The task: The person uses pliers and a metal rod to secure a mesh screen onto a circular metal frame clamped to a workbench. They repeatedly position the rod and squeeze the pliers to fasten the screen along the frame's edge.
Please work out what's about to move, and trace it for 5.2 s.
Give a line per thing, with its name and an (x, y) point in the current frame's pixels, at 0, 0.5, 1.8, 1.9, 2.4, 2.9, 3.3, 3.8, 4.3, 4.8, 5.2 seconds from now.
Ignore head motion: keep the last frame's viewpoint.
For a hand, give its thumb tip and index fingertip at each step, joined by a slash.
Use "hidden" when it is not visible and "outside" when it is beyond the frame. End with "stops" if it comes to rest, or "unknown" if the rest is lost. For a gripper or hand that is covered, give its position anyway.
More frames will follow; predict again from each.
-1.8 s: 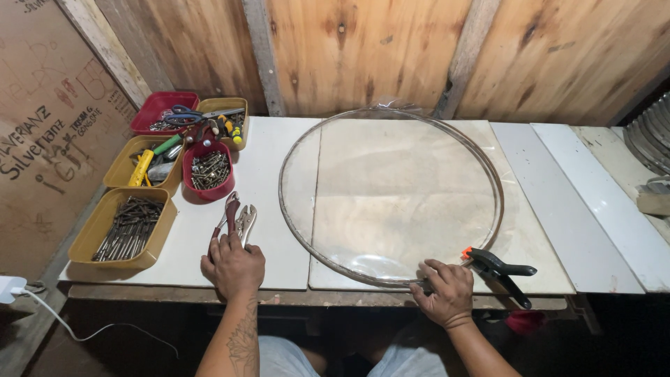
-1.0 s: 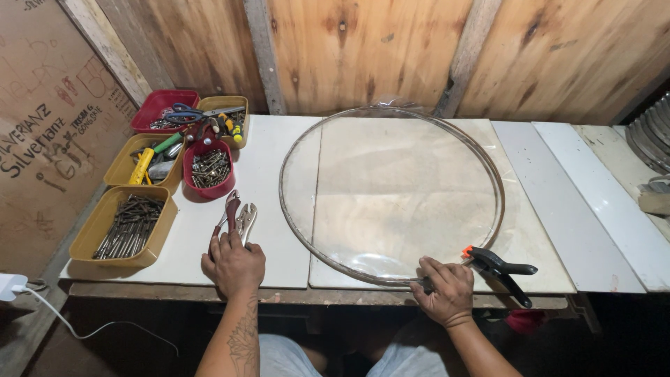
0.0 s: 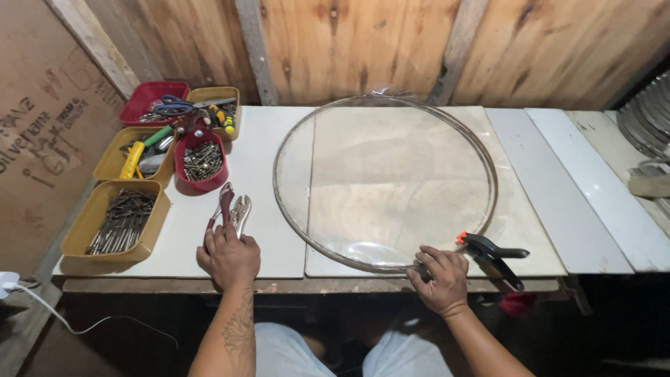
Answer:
silver locking pliers: (239, 220) (249, 225) (266, 258) (261, 260) (211, 262) (328, 309) (369, 299) (372, 301) (371, 300) (366, 300) (356, 309)
black spring clamp with orange tips: (490, 254) (490, 254) (503, 256) (503, 255) (502, 254) (499, 253) (499, 253) (498, 255) (497, 256) (490, 257) (483, 269)
left hand: (245, 238)/(232, 225) (247, 246)/(247, 235) (268, 245)/(268, 273) (258, 262)/(259, 275) (240, 291)/(225, 254) (342, 340)/(345, 309) (372, 336)/(379, 290) (375, 335)/(377, 325) (374, 334)/(375, 326) (369, 331)/(370, 327) (359, 342)/(362, 331)
right hand: (408, 270)/(416, 257) (432, 268)/(411, 281) (386, 269)/(392, 266) (383, 267)/(389, 269) (384, 254)/(397, 261) (383, 253)/(398, 261) (382, 254)/(398, 262) (381, 256)/(394, 266) (380, 256)/(397, 267) (379, 263)/(381, 271) (372, 271)/(382, 291)

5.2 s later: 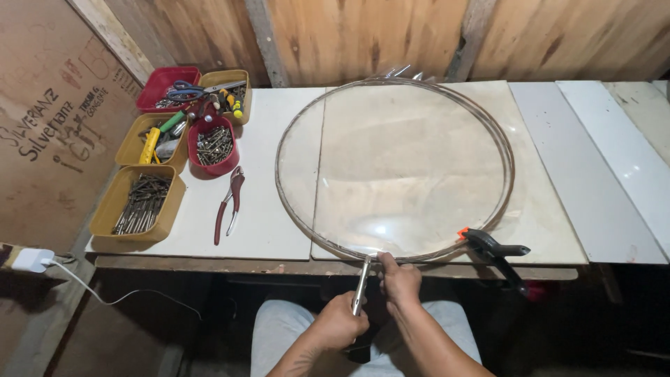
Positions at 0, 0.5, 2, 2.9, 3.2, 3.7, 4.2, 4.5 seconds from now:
red-handled pliers: (229, 202) (229, 202) (229, 202) (229, 202) (229, 200) (253, 241) (317, 289) (317, 287)
black spring clamp with orange tips: (492, 252) (495, 252) (487, 253) (488, 267) (489, 268) (494, 265) (511, 261) (512, 262)
left hand: (363, 319)/(367, 309) (363, 317)/(361, 314) (369, 291)/(360, 309) (287, 238)/(286, 245) (240, 217)/(230, 218) (270, 251)/(267, 265) (317, 317)/(334, 288) (316, 314)/(335, 291)
right hand: (379, 252)/(388, 271) (381, 249)/(397, 271) (380, 267)/(383, 279) (334, 341)/(334, 342) (333, 336)/(336, 342) (332, 338)/(336, 342) (333, 342)/(336, 349) (332, 347)/(337, 349)

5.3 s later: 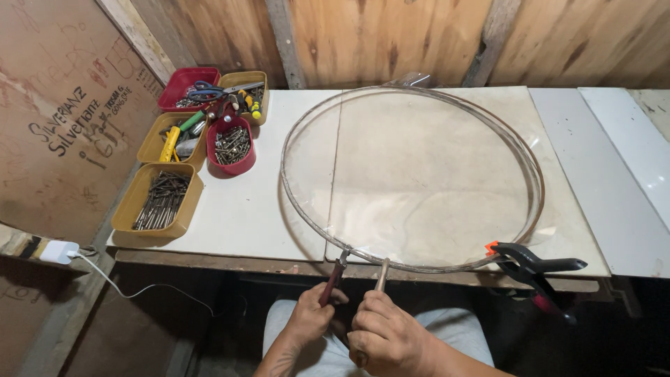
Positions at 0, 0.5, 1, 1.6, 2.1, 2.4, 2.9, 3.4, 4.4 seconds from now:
silver locking pliers: (380, 287) (379, 286) (374, 288) (372, 287) (373, 287) (372, 287) (373, 290) (370, 298) (368, 298)
red-handled pliers: (332, 284) (329, 281) (333, 281) (340, 286) (347, 290) (353, 290) (353, 294) (321, 294) (324, 290)
black spring clamp with orange tips: (530, 267) (528, 270) (524, 270) (522, 269) (524, 268) (522, 270) (520, 272) (505, 280) (504, 281)
left hand: (327, 311)/(345, 302) (322, 303)/(322, 307) (326, 308)/(342, 304) (334, 311)/(352, 305) (341, 314)/(357, 302) (363, 310)/(362, 308) (359, 315)/(360, 316) (318, 322)/(314, 327) (321, 318)/(321, 321)
right hand: (350, 340)/(355, 342) (346, 340)/(351, 340) (343, 332)/(352, 341) (342, 329)/(348, 339) (345, 330)/(352, 338) (349, 327)/(350, 338) (350, 339)/(351, 340) (347, 337)/(349, 343) (342, 336)/(346, 340)

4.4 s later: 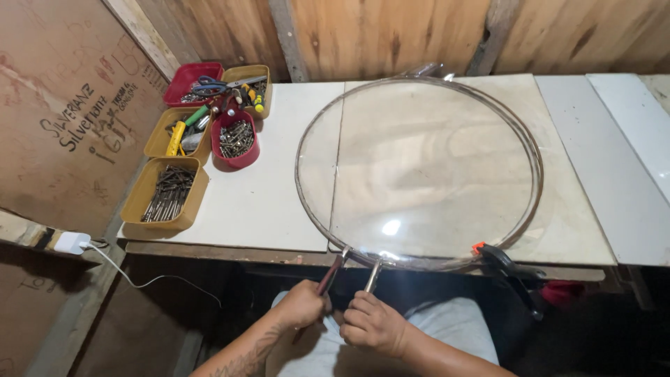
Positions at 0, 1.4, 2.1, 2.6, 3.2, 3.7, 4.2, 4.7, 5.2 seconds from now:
red-handled pliers: (327, 281) (339, 285) (345, 286) (345, 284) (351, 286) (347, 286) (330, 282) (328, 277) (322, 275)
left hand: (324, 309)/(324, 312) (335, 314)/(331, 315) (336, 314)/(335, 317) (337, 308)/(336, 314) (340, 312)/(340, 317) (340, 311)/(336, 312) (330, 305)/(326, 309) (323, 304)/(322, 307) (316, 296)/(317, 303)
right hand: (344, 325)/(347, 329) (345, 323)/(347, 327) (345, 323)/(348, 326) (345, 322)/(347, 324) (345, 324)/(350, 328) (350, 321)/(345, 324) (349, 322)/(360, 333) (353, 324)/(355, 329) (357, 324)/(357, 332)

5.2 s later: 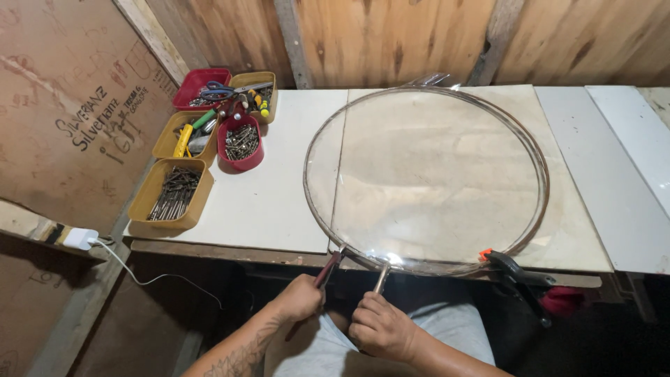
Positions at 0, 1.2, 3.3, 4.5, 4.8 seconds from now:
silver locking pliers: (378, 290) (380, 289) (376, 285) (381, 274) (382, 273)
red-handled pliers: (323, 276) (268, 227) (300, 196) (270, 217) (270, 217)
black spring clamp with orange tips: (515, 276) (517, 278) (513, 274) (515, 267) (518, 262)
left hand: (318, 297)/(318, 304) (250, 228)/(259, 227) (293, 193)/(296, 191) (355, 272)/(375, 278) (371, 296)/(381, 271)
right hand: (357, 323)/(357, 331) (353, 327)/(355, 330) (361, 312)/(352, 310) (358, 317)/(355, 296) (370, 309)/(375, 287)

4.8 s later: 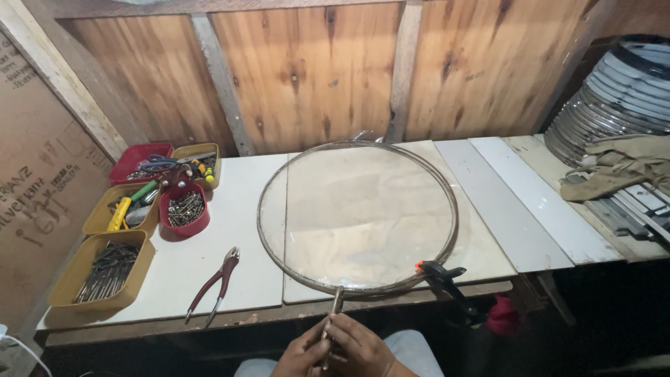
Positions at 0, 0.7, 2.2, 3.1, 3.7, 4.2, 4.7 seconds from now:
silver locking pliers: (334, 314) (324, 314) (189, 278) (178, 280) (236, 308) (302, 331) (352, 317)
left hand: (327, 340)/(333, 315) (327, 323)/(328, 319) (199, 300)/(185, 284) (185, 296)/(165, 294) (256, 320)/(256, 316) (299, 348)/(313, 316) (357, 352)/(361, 328)
right hand: (327, 353)/(328, 328) (380, 281)/(377, 288) (383, 274)/(380, 288) (362, 273)/(370, 279) (353, 273)/(374, 278) (360, 271)/(377, 279) (361, 270)/(377, 280)

